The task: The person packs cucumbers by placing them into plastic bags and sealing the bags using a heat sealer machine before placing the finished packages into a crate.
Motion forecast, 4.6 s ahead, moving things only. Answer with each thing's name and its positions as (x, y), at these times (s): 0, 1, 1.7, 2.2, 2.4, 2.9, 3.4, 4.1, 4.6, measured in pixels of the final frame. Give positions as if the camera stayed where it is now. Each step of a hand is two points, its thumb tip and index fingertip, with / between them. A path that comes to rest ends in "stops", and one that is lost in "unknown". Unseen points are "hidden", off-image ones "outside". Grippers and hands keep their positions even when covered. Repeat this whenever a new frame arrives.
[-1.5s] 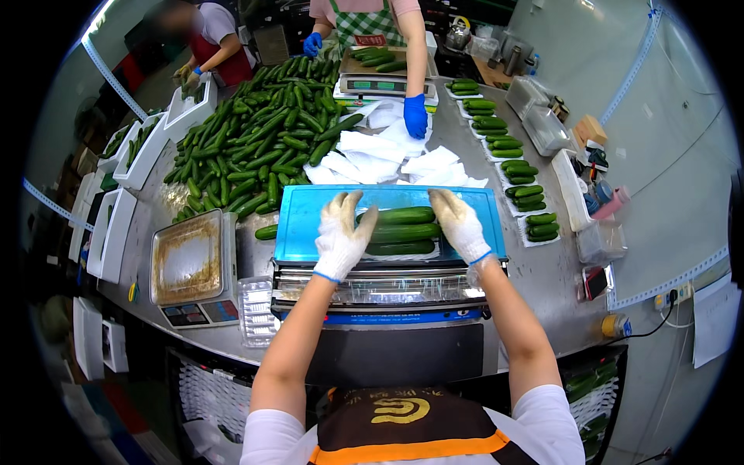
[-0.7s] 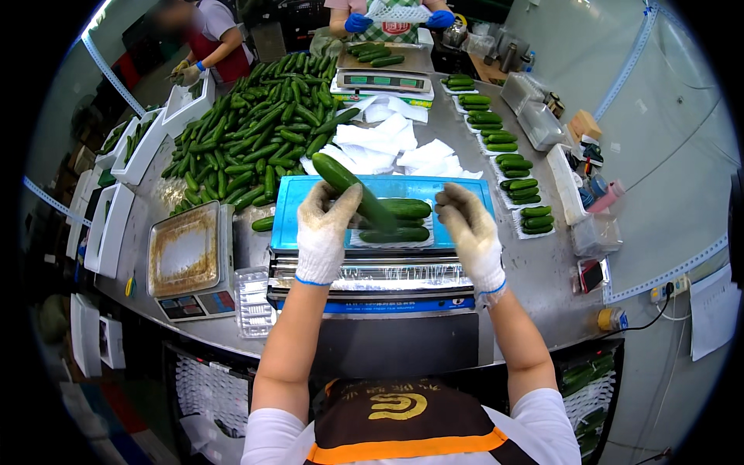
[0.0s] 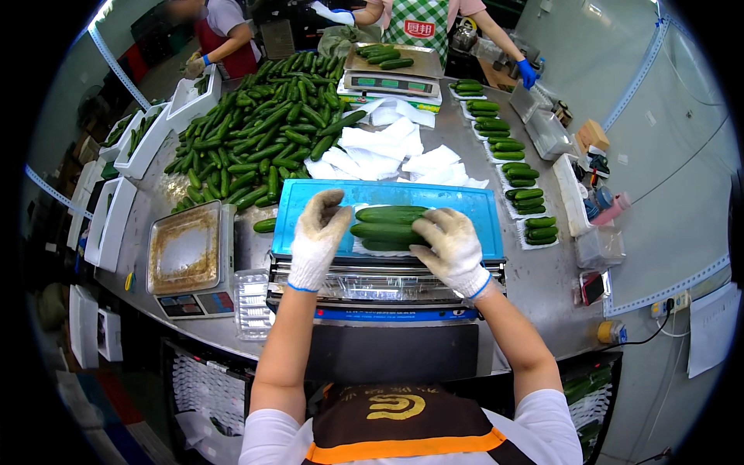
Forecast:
tray of cucumbers: (392, 229) (398, 227) (399, 229) (399, 229) (399, 229) (397, 228) (393, 273) (379, 385) (379, 378)
clear plastic wrap film: (389, 286) (389, 286) (392, 281) (419, 291) (414, 199) (395, 224) (393, 262) (382, 343) (386, 287)
left hand: (349, 209)/(339, 193) (377, 201)/(362, 183) (335, 274)/(323, 282) (306, 321)/(304, 321) (340, 138)/(344, 138) (376, 255)/(346, 213) (367, 299)/(338, 255) (331, 354)/(353, 342) (344, 347)/(364, 347)
right hand: (420, 244)/(423, 218) (424, 208)/(426, 193) (459, 276)/(483, 243) (566, 279)/(562, 275) (479, 168)/(470, 163) (423, 241)/(440, 228) (428, 292)/(443, 259) (418, 360)/(407, 361) (429, 359)/(410, 351)

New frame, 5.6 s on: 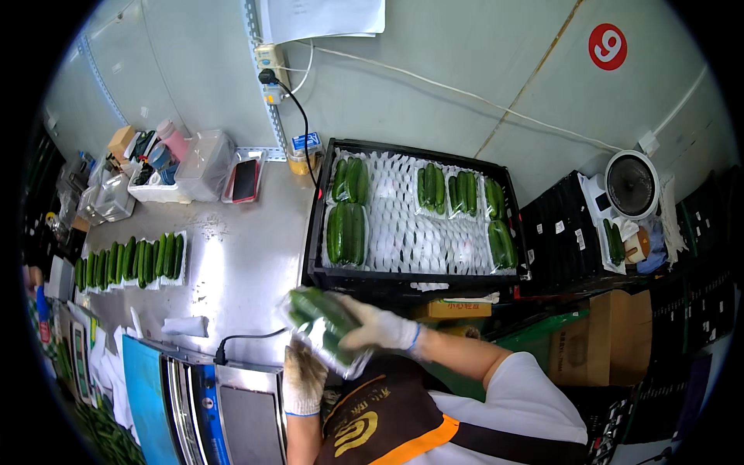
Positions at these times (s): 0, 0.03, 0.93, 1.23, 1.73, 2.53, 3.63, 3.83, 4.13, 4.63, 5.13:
tray of cucumbers: (325, 330) (341, 305) (388, 177) (384, 173) hidden hidden hidden hidden hidden hidden hidden
tray of cucumbers: (170, 257) (170, 257) (170, 257) (170, 257) (170, 257) (181, 264) (228, 278) (186, 288) (148, 391) (154, 432) (158, 432)
left hand: (287, 350)/(307, 327) (290, 347)/(312, 322) (311, 368)/(315, 357) (306, 384)/(310, 371) (287, 402)/(292, 385) (253, 350)/(255, 342) (234, 279)/(211, 297) (192, 299)/(169, 309) (148, 400)/(141, 406) (148, 439)/(138, 439) (157, 456)/(149, 457)
right hand: (347, 339)/(332, 291) (359, 317)/(341, 279) (377, 199)/(389, 173) (371, 199)/(380, 169) (278, 222)/(267, 197) (198, 266)/(181, 261) (223, 248)/(231, 246) (183, 248)/(188, 246) (132, 355)/(135, 345) (132, 394)/(126, 381) (143, 405)/(129, 388)

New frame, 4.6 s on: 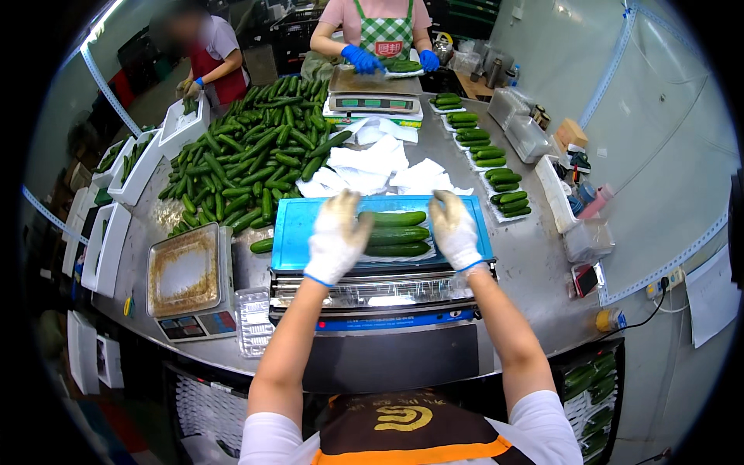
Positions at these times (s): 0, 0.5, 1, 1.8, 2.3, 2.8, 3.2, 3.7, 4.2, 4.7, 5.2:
tray of cucumbers: (396, 235) (392, 236) (394, 236) (387, 237) (392, 236) (392, 236) (392, 236) (390, 240) (389, 288) (391, 385) (387, 401)
clear plastic wrap film: (386, 289) (386, 289) (386, 289) (386, 289) (390, 291) (400, 345) (397, 206) (389, 237) (389, 280) (392, 338) (384, 296)
left hand: (375, 217)/(362, 198) (342, 220)/(330, 203) (367, 216)/(358, 209) (370, 213)/(360, 200) (327, 292)/(307, 298) (329, 359)/(320, 364) (320, 161)/(326, 164) (371, 261)/(341, 228) (365, 308)/(338, 275) (345, 360)/(362, 359) (342, 368)/(365, 368)
right hand: (427, 206)/(433, 195) (416, 219)/(423, 197) (421, 213)/(425, 206) (410, 216)/(409, 207) (459, 287)/(481, 252) (492, 344)/(479, 338) (460, 170)/(450, 166) (418, 246)/(433, 241) (430, 292)/(436, 276) (450, 350)/(421, 358) (428, 369)/(403, 371)

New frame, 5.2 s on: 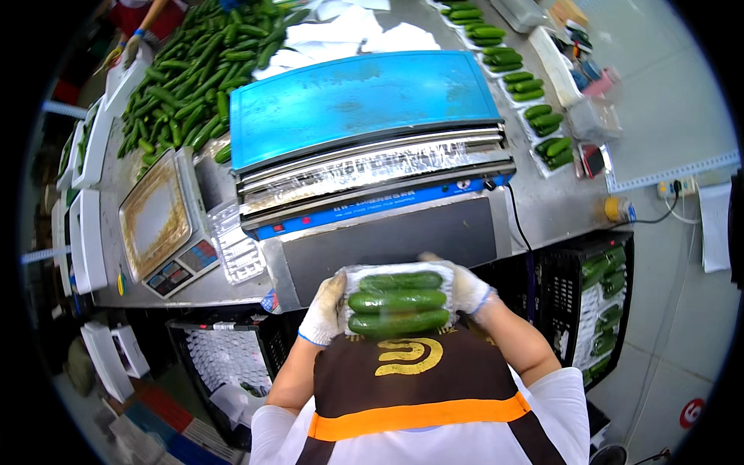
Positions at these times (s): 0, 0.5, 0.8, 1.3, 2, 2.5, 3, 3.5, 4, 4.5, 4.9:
tray of cucumbers: (398, 301) (483, 273) (524, 252) (593, 332) (598, 315) (587, 309) (590, 301) (590, 306) (590, 306) hidden hidden
left hand: (339, 270)/(366, 264) (416, 246)/(448, 246) (471, 227)/(489, 221) (533, 336)/(557, 295) (508, 322)/(514, 306) (494, 315)/(497, 300) (493, 317)/(495, 304) unknown
right hand: (438, 256)/(410, 260) (495, 241)/(487, 226) (546, 267)/(547, 248) (580, 330)/(578, 309) (593, 304)/(592, 304) (581, 297)/(589, 308) (579, 287)/(592, 300) (562, 326)/(571, 324) (559, 342)/(567, 337) (605, 224)/(607, 219) (560, 141)/(558, 141)

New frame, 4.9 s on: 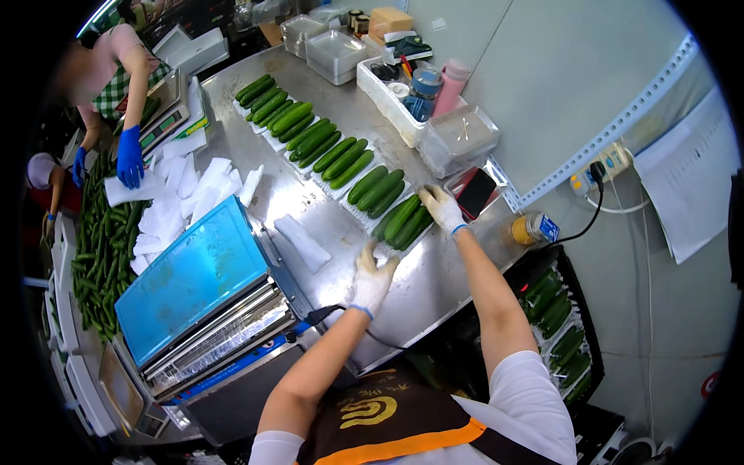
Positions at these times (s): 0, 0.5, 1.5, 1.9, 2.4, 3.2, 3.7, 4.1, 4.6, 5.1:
tray of cucumbers: (406, 223) (411, 255) (183, 289) (185, 289) (178, 302) (178, 302) (190, 291) (184, 294) (170, 307) (170, 307)
cucumber: hidden hidden (175, 277) (179, 275) (172, 287) (143, 278) (184, 279) (177, 283) (162, 297) (162, 297)
clear plastic wrap film: hidden hidden (202, 354) (202, 354) (202, 354) (202, 354) (202, 354) (202, 354) (204, 351) (219, 404)
left hand: (395, 258)/(372, 241) (411, 254)/(378, 247) (146, 307)/(134, 292) (165, 286)/(159, 272) (149, 292)/(151, 277) (140, 284)/(134, 269) (167, 286)/(165, 268) (157, 287)/(162, 275) (175, 368)/(171, 377) (187, 420)/(192, 428)
right hand: (419, 192)/(425, 187) (417, 229)/(427, 232) (191, 253)/(205, 236) (193, 261)/(197, 247) (188, 261)/(196, 237) (170, 252)/(176, 237) (188, 263)/(187, 248) (191, 265)/(188, 254) (269, 305)/(280, 253) (293, 373)/(286, 363)

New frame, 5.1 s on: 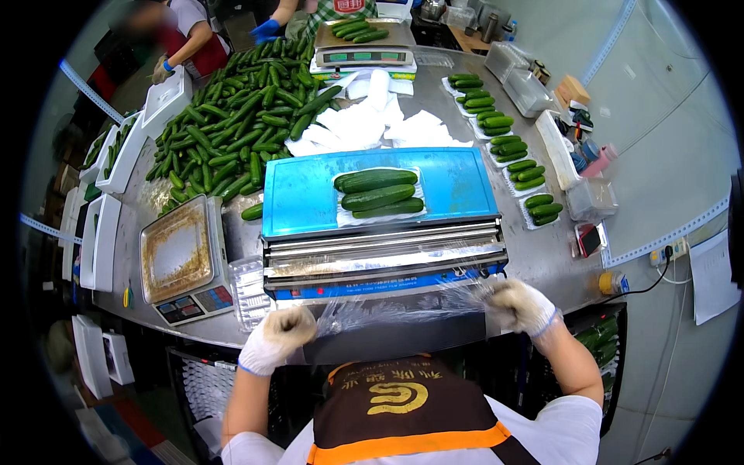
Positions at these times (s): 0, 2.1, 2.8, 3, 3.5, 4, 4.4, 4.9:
tray of cucumbers: (379, 194) (396, 365) (454, 352) (467, 368) (537, 380) (570, 426) (562, 425) (565, 423)
clear plastic wrap film: (398, 308) (393, 352) hidden hidden hidden hidden hidden hidden
left hand: (309, 319)/(305, 330) (346, 332)/(367, 317) (417, 330)/(424, 316) (448, 357)/(456, 344) (516, 377)/(516, 363) (512, 400)/(513, 391) (499, 383)/(499, 374) (491, 386)/(494, 377)
right hand: (498, 296)/(481, 290) (380, 346)/(366, 337) (491, 320)/(476, 316) (493, 326)/(483, 319) (528, 393)/(550, 378) (580, 421)/(575, 424) (561, 416)/(578, 418) (549, 417)/(565, 410)

